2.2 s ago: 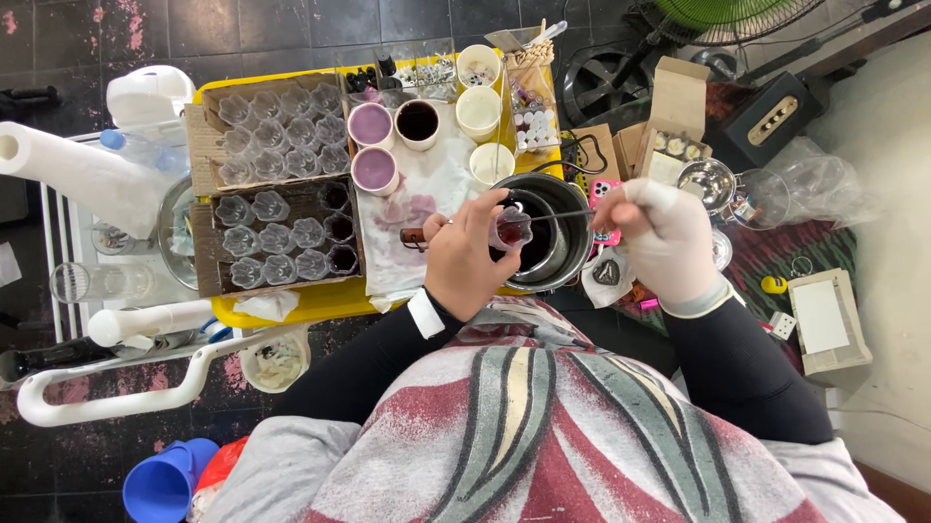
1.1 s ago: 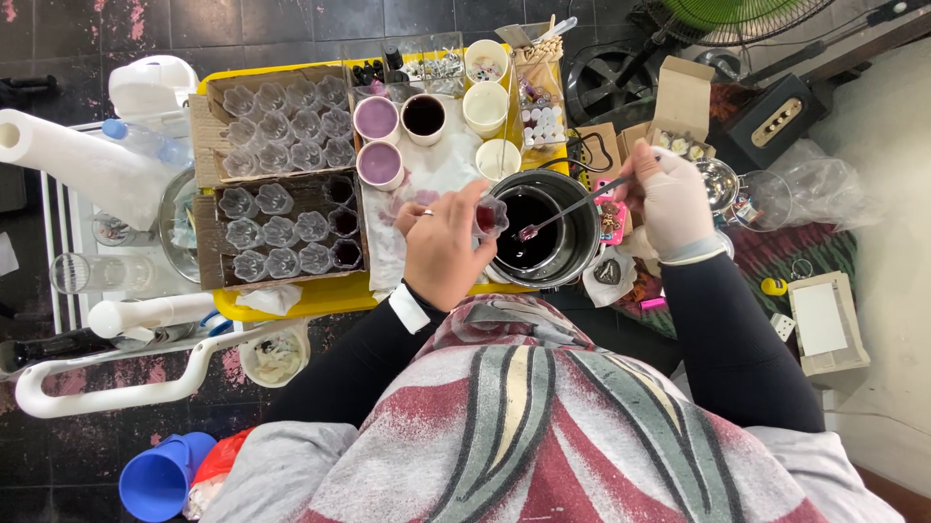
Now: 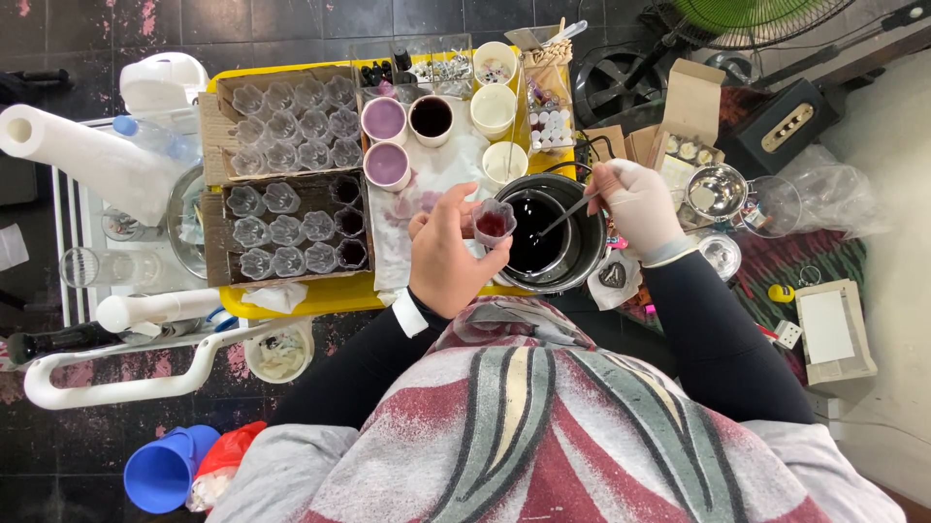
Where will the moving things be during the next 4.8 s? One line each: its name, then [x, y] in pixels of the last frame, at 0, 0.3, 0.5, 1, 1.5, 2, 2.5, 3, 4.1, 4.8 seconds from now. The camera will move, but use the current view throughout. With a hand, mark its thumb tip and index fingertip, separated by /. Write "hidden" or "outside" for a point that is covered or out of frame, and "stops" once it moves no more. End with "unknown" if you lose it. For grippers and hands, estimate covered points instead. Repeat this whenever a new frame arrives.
clear flower-shaped plastic cup: [493, 222] [490, 223] [500, 230] [512, 231] [499, 230] [503, 231] [521, 233] [509, 246] [521, 236] [509, 229]
long thin metal spoon: [569, 214] [569, 215] [585, 202] [590, 206] [567, 210] [589, 199] [586, 217] [578, 196] [574, 218] [586, 198]
left hand: [505, 246]/[473, 187] [498, 244]/[476, 186] [504, 252]/[493, 190] [521, 254]/[497, 193] [509, 252]/[480, 202] [507, 252]/[496, 201] [530, 256]/[508, 199] [516, 263]/[491, 222] [524, 256]/[516, 200] [519, 248]/[492, 201]
right hand: [598, 166]/[590, 193] [627, 152]/[612, 185] [667, 135]/[647, 168] [703, 168]/[674, 190] [598, 164]/[590, 186] [669, 132]/[647, 167] [686, 224]/[661, 216] [627, 169]/[621, 185] [653, 183]/[632, 214] [655, 168]/[635, 186]

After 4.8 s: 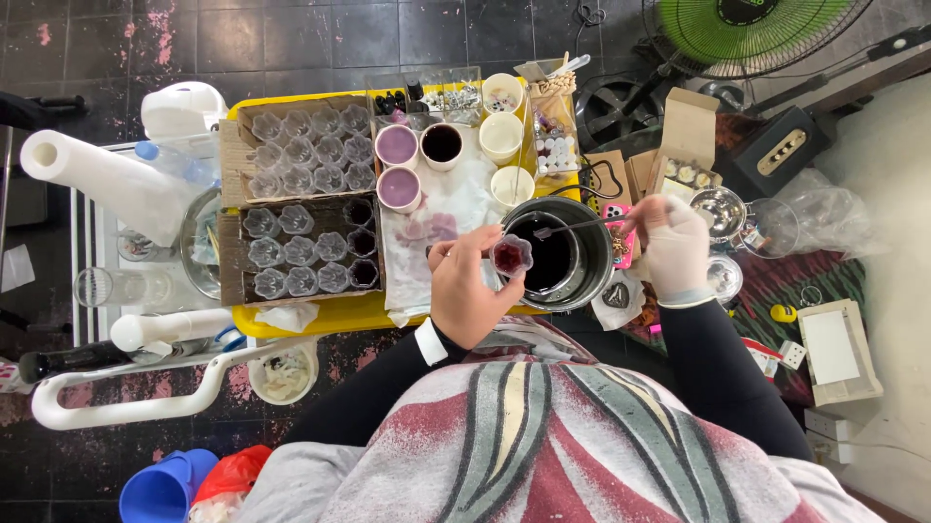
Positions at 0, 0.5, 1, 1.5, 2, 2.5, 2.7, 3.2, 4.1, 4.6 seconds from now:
clear flower-shaped plastic cup: [511, 256] [505, 250] [519, 243] [510, 239] [497, 238] [508, 243] [515, 246] [494, 243] [510, 250] [514, 248]
long thin metal spoon: [585, 224] [577, 241] [592, 225] [602, 214] [567, 235] [582, 220] [572, 224] [573, 223] [584, 217] [606, 221]
left hand: [520, 274]/[494, 229] [509, 264]/[487, 217] [520, 265]/[508, 206] [521, 259]/[488, 208] [508, 257]/[466, 211] [512, 262]/[493, 211] [523, 262]/[498, 210] [506, 262]/[476, 220] [517, 269]/[502, 224] [523, 268]/[498, 221]
right hand: [651, 197]/[633, 213] [637, 195]/[623, 220] [673, 185]/[653, 208] [703, 196]/[680, 211] [599, 197]/[589, 216] [666, 163]/[642, 195] [627, 195]/[614, 219] [629, 196]/[616, 212] [674, 174]/[648, 199] [714, 205]/[681, 219]

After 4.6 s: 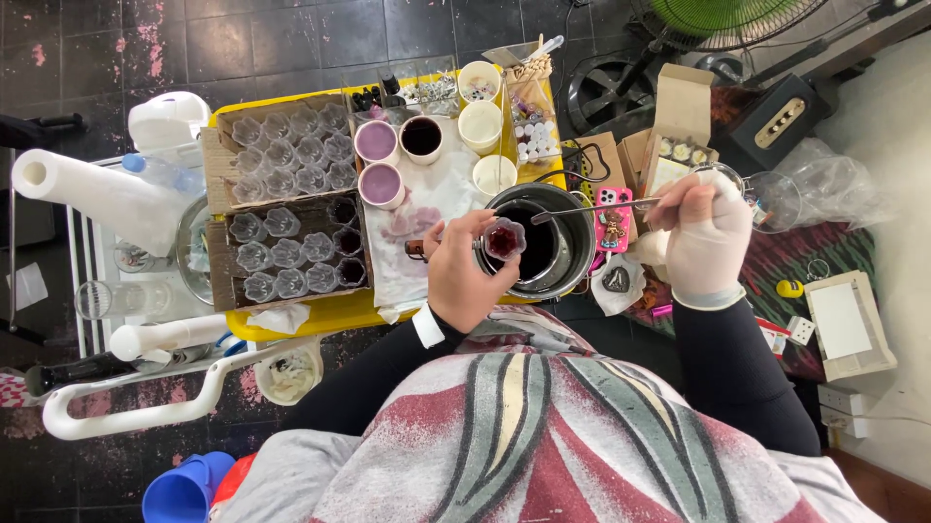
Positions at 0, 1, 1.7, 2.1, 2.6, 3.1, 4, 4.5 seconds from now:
clear flower-shaped plastic cup: [503, 240] [495, 244] [494, 242] [492, 239] [524, 239] [522, 237] [511, 242] [524, 241]
long thin metal spoon: [595, 208] [579, 206] [579, 215] [569, 229] [588, 219] [607, 209] [598, 203] [601, 211]
left hand: [514, 259]/[485, 213] [506, 261]/[481, 216] [508, 261]/[474, 217] [504, 257]/[473, 215] [533, 258]/[514, 208] [533, 257]/[507, 211] [522, 260]/[498, 212] [536, 263]/[504, 209]
right hand: [703, 186]/[672, 202] [670, 151]/[647, 181] [644, 184]/[630, 199] [627, 183]/[611, 206] [673, 189]/[651, 212] [693, 195]/[668, 210] [694, 151]/[669, 178] [702, 202]/[674, 212]

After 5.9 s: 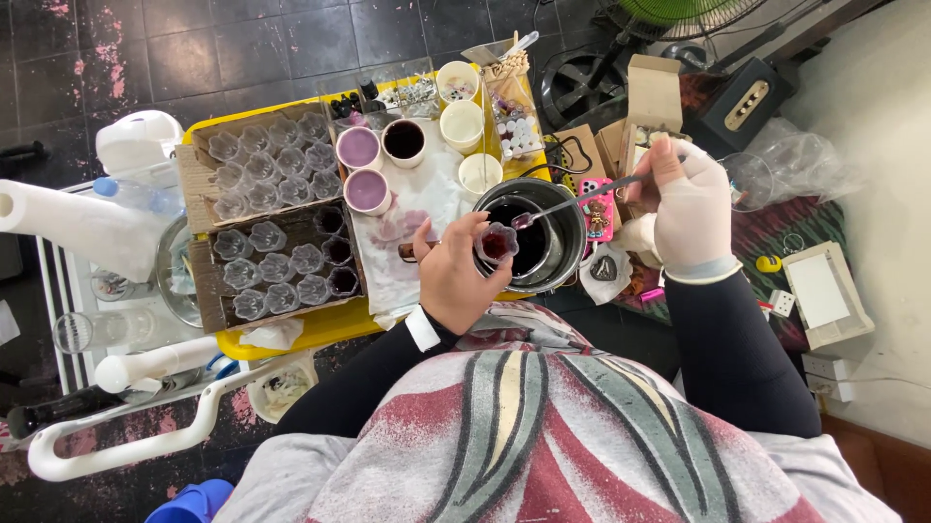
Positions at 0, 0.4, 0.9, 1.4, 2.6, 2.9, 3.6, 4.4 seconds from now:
long thin metal spoon: [576, 199] [566, 223] [553, 222] [569, 208] [556, 213] [551, 221] [558, 228] [547, 231]
left hand: [508, 261]/[481, 214] [519, 262]/[491, 215] [515, 261]/[482, 221] [506, 260]/[477, 221] [505, 261]/[471, 222] [502, 259]/[467, 222] [516, 259]/[487, 222] [506, 254]/[472, 232]
right hand: [664, 142]/[644, 173] [650, 216]/[630, 220] [596, 190]/[585, 205] [641, 158]/[620, 185] [597, 193]/[588, 207] [599, 174]/[585, 198] [618, 220]/[605, 225] [587, 183]/[577, 207]

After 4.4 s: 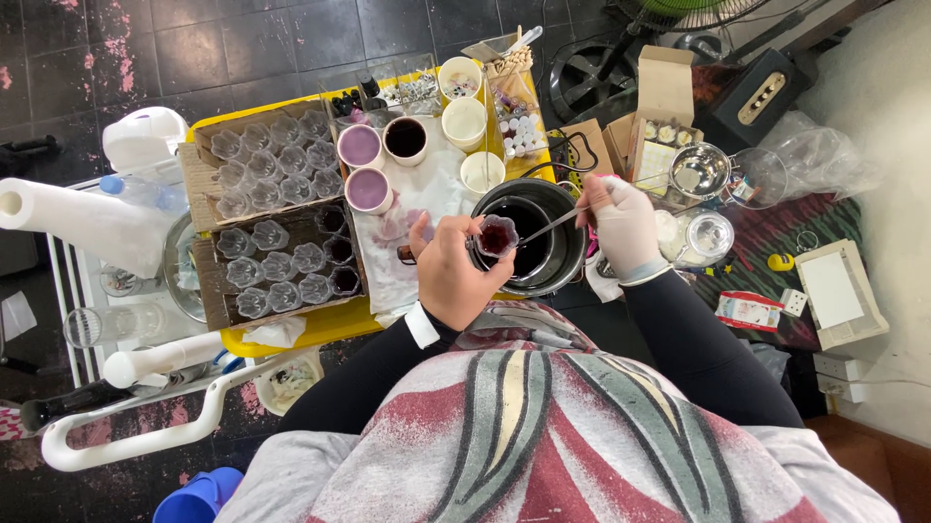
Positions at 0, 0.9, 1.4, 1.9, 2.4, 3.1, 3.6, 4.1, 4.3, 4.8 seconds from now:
long thin metal spoon: [550, 228] [569, 208] [546, 213] [566, 197] [573, 204] [546, 217] [575, 200] [549, 232] [543, 255] [538, 261]
left hand: [508, 251]/[474, 229] [508, 260]/[477, 232] [499, 258]/[462, 237] [498, 258]/[470, 231] [506, 261]/[481, 224] [494, 262]/[473, 226] [498, 258]/[488, 219] [505, 257]/[490, 220] [508, 258]/[491, 220] [515, 261]/[499, 221]
right hand: [591, 180]/[581, 203] [661, 181]/[642, 195] [577, 165]/[572, 192] [646, 131]/[627, 165] [672, 171]/[653, 191] [585, 167]/[576, 193] [665, 138]/[646, 170] [591, 265]/[597, 243] [560, 292]/[577, 271] [568, 316]/[570, 289]

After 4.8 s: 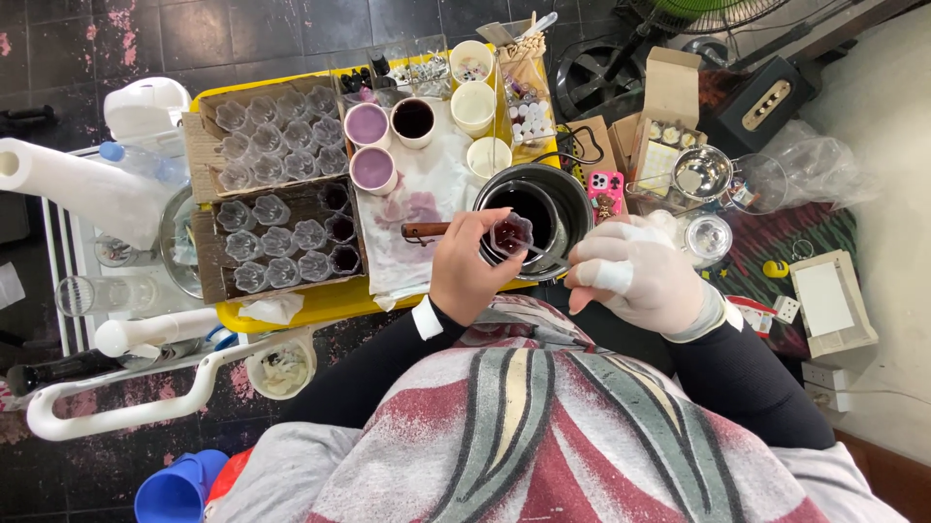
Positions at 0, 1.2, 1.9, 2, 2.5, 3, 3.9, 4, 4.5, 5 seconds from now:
clear flower-shaped plastic cup: [511, 234] [516, 237] [512, 234] [515, 235] [510, 235] [493, 232] [483, 234] [484, 233] [499, 231] [489, 230]
long thin metal spoon: [543, 253] [566, 227] [552, 238] [549, 238] [571, 222] [601, 200] [555, 211] [561, 204] [549, 219] [563, 202]
left hand: [518, 253]/[503, 212] [522, 256]/[511, 214] [520, 254]/[505, 214] [520, 255]/[507, 213] [517, 251]/[502, 213] [506, 250]/[485, 211] [493, 252]/[474, 212] [493, 251]/[474, 211] [511, 250]/[483, 198] [503, 249]/[466, 200]
right hand: [571, 308]/[574, 281] [610, 252]/[621, 224] [577, 281]/[584, 254] [566, 284]/[576, 259] [651, 212]/[636, 219] [716, 160]/[683, 186] [620, 161]/[603, 190] [638, 153]/[618, 183] [604, 223]/[601, 224] [640, 159]/[615, 183]

